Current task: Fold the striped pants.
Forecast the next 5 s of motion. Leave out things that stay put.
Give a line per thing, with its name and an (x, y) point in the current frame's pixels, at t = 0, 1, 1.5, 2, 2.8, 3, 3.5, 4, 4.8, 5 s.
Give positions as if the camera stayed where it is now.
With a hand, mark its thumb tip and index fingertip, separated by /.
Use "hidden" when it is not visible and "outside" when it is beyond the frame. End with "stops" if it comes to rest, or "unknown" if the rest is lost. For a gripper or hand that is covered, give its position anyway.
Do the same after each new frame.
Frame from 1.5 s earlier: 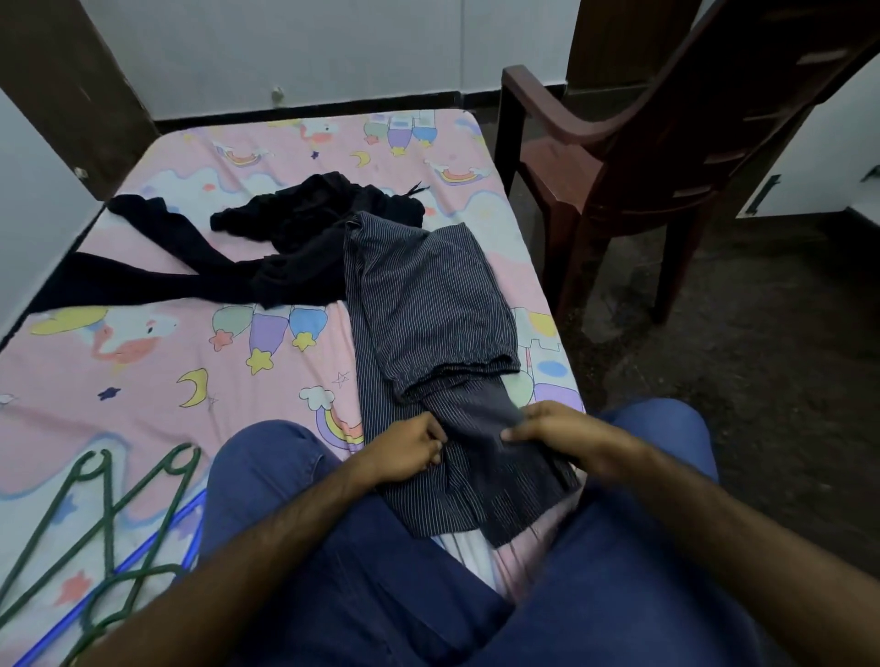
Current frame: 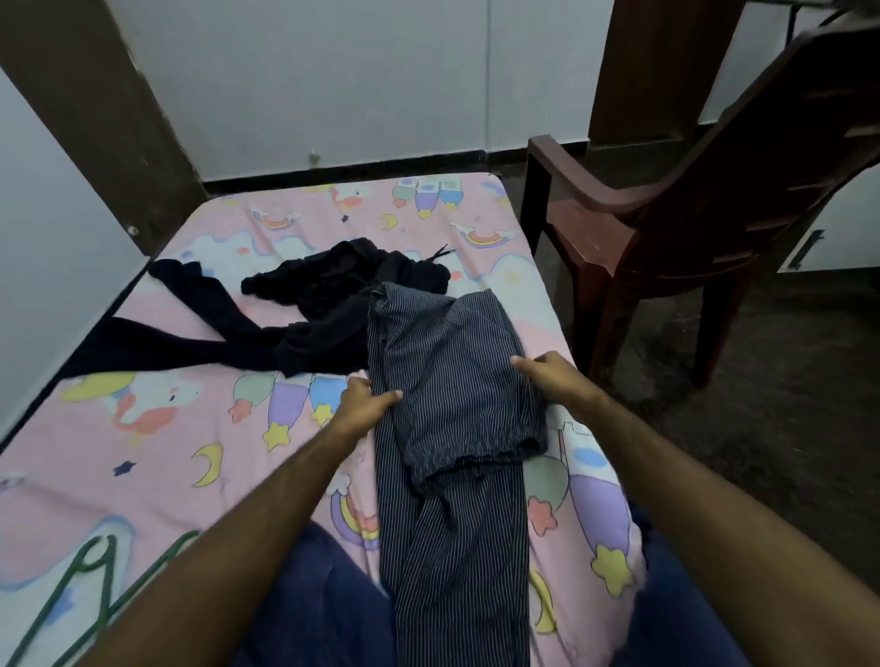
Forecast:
dark striped pants: (454, 440) (466, 358) (461, 351) (463, 359) (459, 355) (451, 349) (455, 353) stops
left hand: (399, 392)/(372, 388) (398, 249)/(393, 250) (409, 333)/(394, 301) (430, 325)/(420, 332) (447, 360)/(445, 366) (420, 352)/(426, 357) (434, 435)/(429, 432) (422, 438)/(409, 423) (430, 378)/(436, 352) (423, 364)/(431, 355)
right hand: (505, 361)/(529, 380) (476, 227)/(485, 223) (436, 373)/(440, 333) (513, 302)/(500, 300) (473, 267)/(468, 276) (484, 232)/(482, 246) (471, 378)/(461, 337) (477, 416)/(495, 423) (500, 375)/(481, 336) (497, 356)/(480, 335)

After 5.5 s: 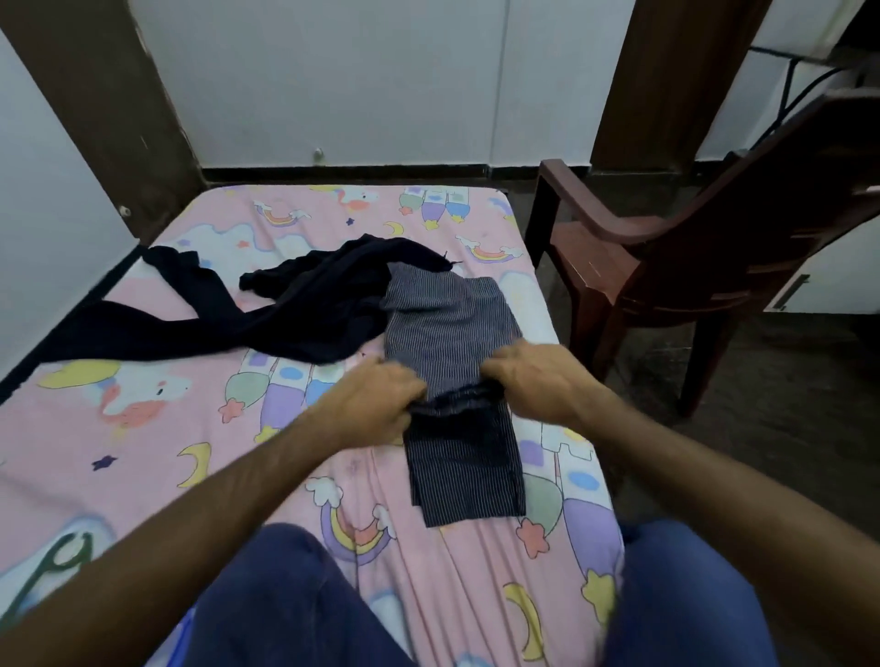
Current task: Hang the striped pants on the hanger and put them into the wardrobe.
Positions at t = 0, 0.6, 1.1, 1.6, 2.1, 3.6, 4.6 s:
green plastic hanger: (48, 571) (48, 571) outside outside (175, 457) (449, 465) (457, 432)
left hand: (403, 410)/(406, 406) (150, 540)/(165, 519) outside outside (6, 500)/(14, 490) (401, 496)/(437, 445) (408, 421)/(409, 426)
right hand: (511, 382)/(491, 375) (311, 473)/(285, 475) outside/(117, 638) outside (197, 404)/(192, 413) (497, 450)/(518, 454) (499, 431)/(519, 440)

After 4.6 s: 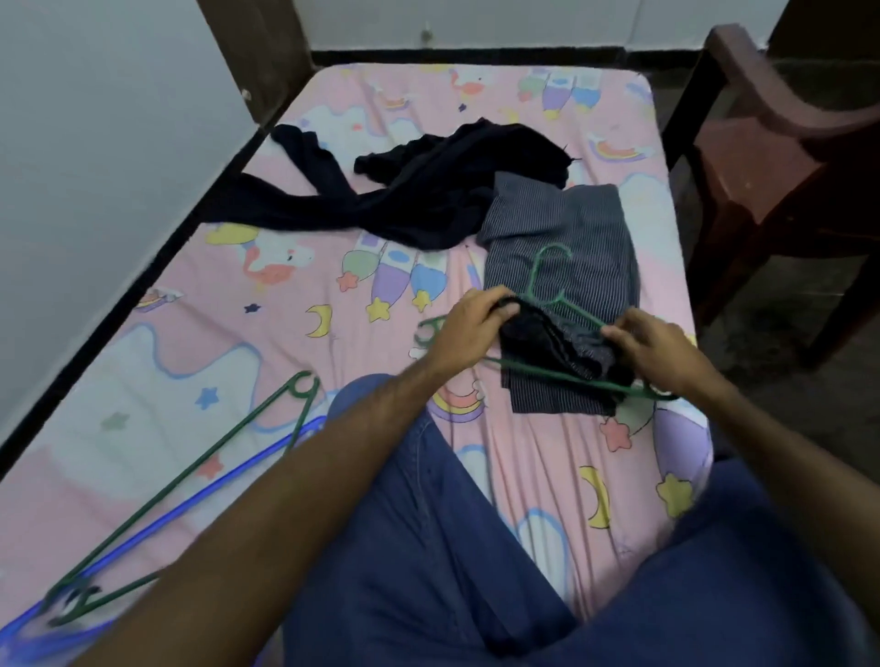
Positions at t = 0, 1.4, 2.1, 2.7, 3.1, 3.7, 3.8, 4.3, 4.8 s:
dark striped pants: (561, 292) (559, 286) (554, 282) (557, 291) (559, 289) (549, 332) (547, 335) (564, 281) (735, 150)
green plastic hanger: (550, 334) (596, 314) (543, 318) (574, 315) (573, 233) (569, 186) (571, 159) (654, 19) outside
left hand: (514, 306)/(512, 312) (549, 246)/(556, 246) (540, 338)/(556, 318) (560, 301)/(547, 306) (570, 350)/(558, 346) (562, 317)/(583, 284) (561, 317)/(582, 285) (561, 263)/(590, 238) outside
right hand: (602, 331)/(622, 343) (617, 291)/(626, 295) (614, 356)/(612, 340) (640, 333)/(635, 318) (641, 260)/(635, 257) (623, 186)/(627, 193) (623, 152)/(626, 159) (734, 21)/(741, 35) outside

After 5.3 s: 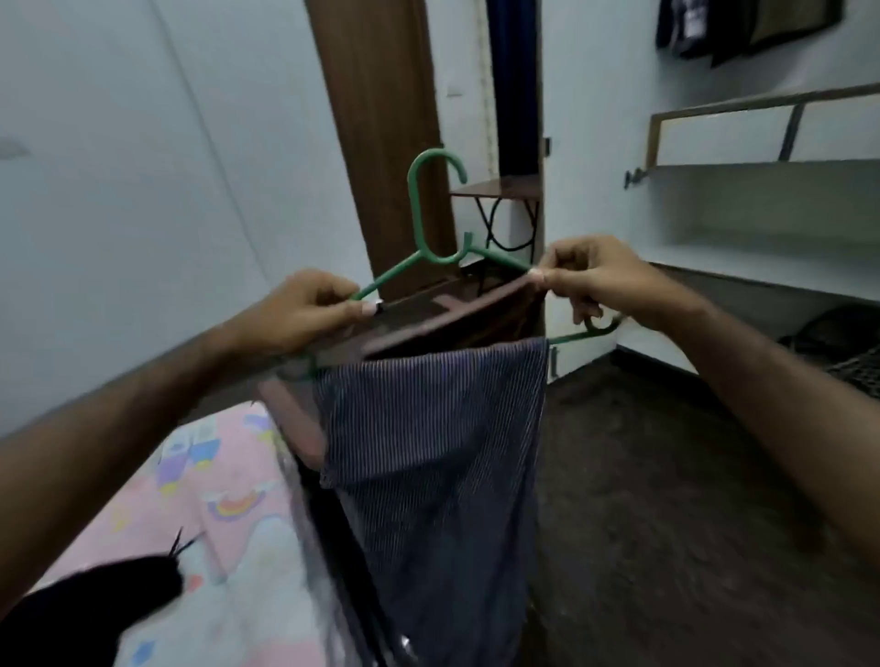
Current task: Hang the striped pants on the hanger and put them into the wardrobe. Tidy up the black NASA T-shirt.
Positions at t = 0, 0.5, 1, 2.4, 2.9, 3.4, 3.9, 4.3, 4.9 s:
dark striped pants: (440, 488) (719, 45) outside outside outside outside outside hidden hidden
green plastic hanger: (447, 296) outside outside outside outside outside hidden hidden hidden
left hand: (370, 310)/(339, 335) outside outside outside outside outside outside outside (312, 181)/(226, 171)
right hand: (529, 279)/(544, 293) outside outside outside outside outside outside outside (314, 181)/(249, 164)

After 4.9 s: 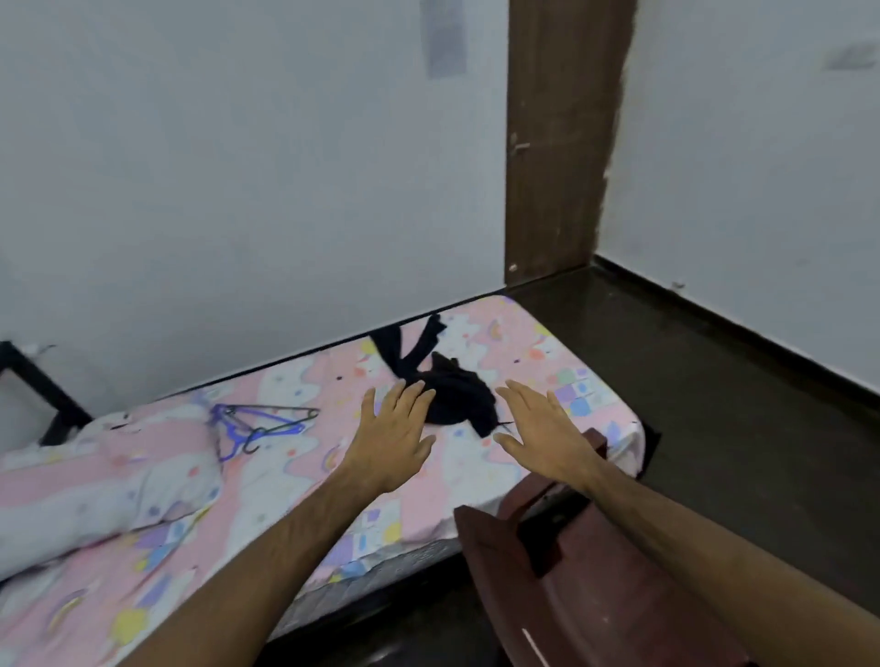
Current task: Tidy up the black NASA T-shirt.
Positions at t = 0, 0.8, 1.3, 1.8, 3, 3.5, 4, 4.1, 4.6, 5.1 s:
black NASA T-shirt: (454, 371) (454, 371) (454, 371) (452, 382) (414, 319) (369, 356) (389, 383) (387, 386) (390, 400) (372, 385)
left hand: (428, 442)/(421, 401) (338, 375)/(343, 356) (400, 382)/(405, 367) (439, 387)/(434, 386) (382, 283)/(388, 290) (321, 274)/(337, 264) (359, 289)/(362, 266) (363, 295)/(369, 274) (366, 309)/(365, 283) (324, 279)/(324, 272)
right hand: (498, 432)/(502, 386) (393, 393)/(402, 372) (439, 401)/(442, 388) (438, 426)/(442, 410) (391, 356)/(423, 351) (340, 354)/(329, 350) (410, 413)/(393, 406) (412, 424)/(394, 421) (417, 415)/(414, 406) (329, 367)/(373, 356)

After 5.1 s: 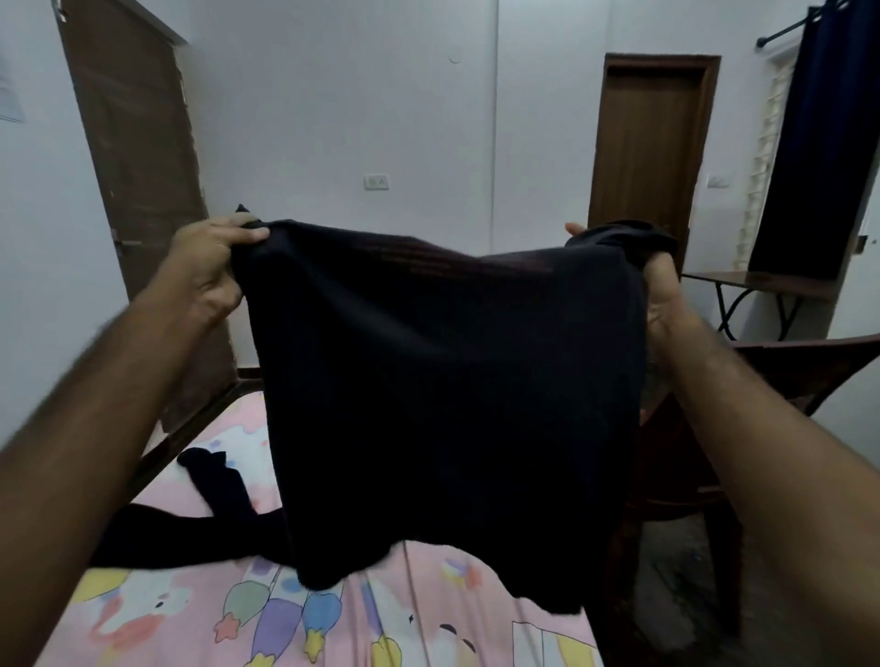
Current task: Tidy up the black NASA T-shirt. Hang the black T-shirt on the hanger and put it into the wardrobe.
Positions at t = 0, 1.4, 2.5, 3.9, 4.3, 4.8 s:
black NASA T-shirt: (447, 399) (411, 561) outside (447, 626) (454, 651) outside
left hand: (267, 237)/(270, 216) outside (391, 583)/(401, 566) (379, 517)/(372, 509) (335, 577)/(353, 537) outside
right hand: (609, 225)/(560, 243) (546, 619)/(518, 611) (517, 576)/(504, 569) (544, 523)/(553, 523) (510, 554)/(497, 524) outside/(272, 652)

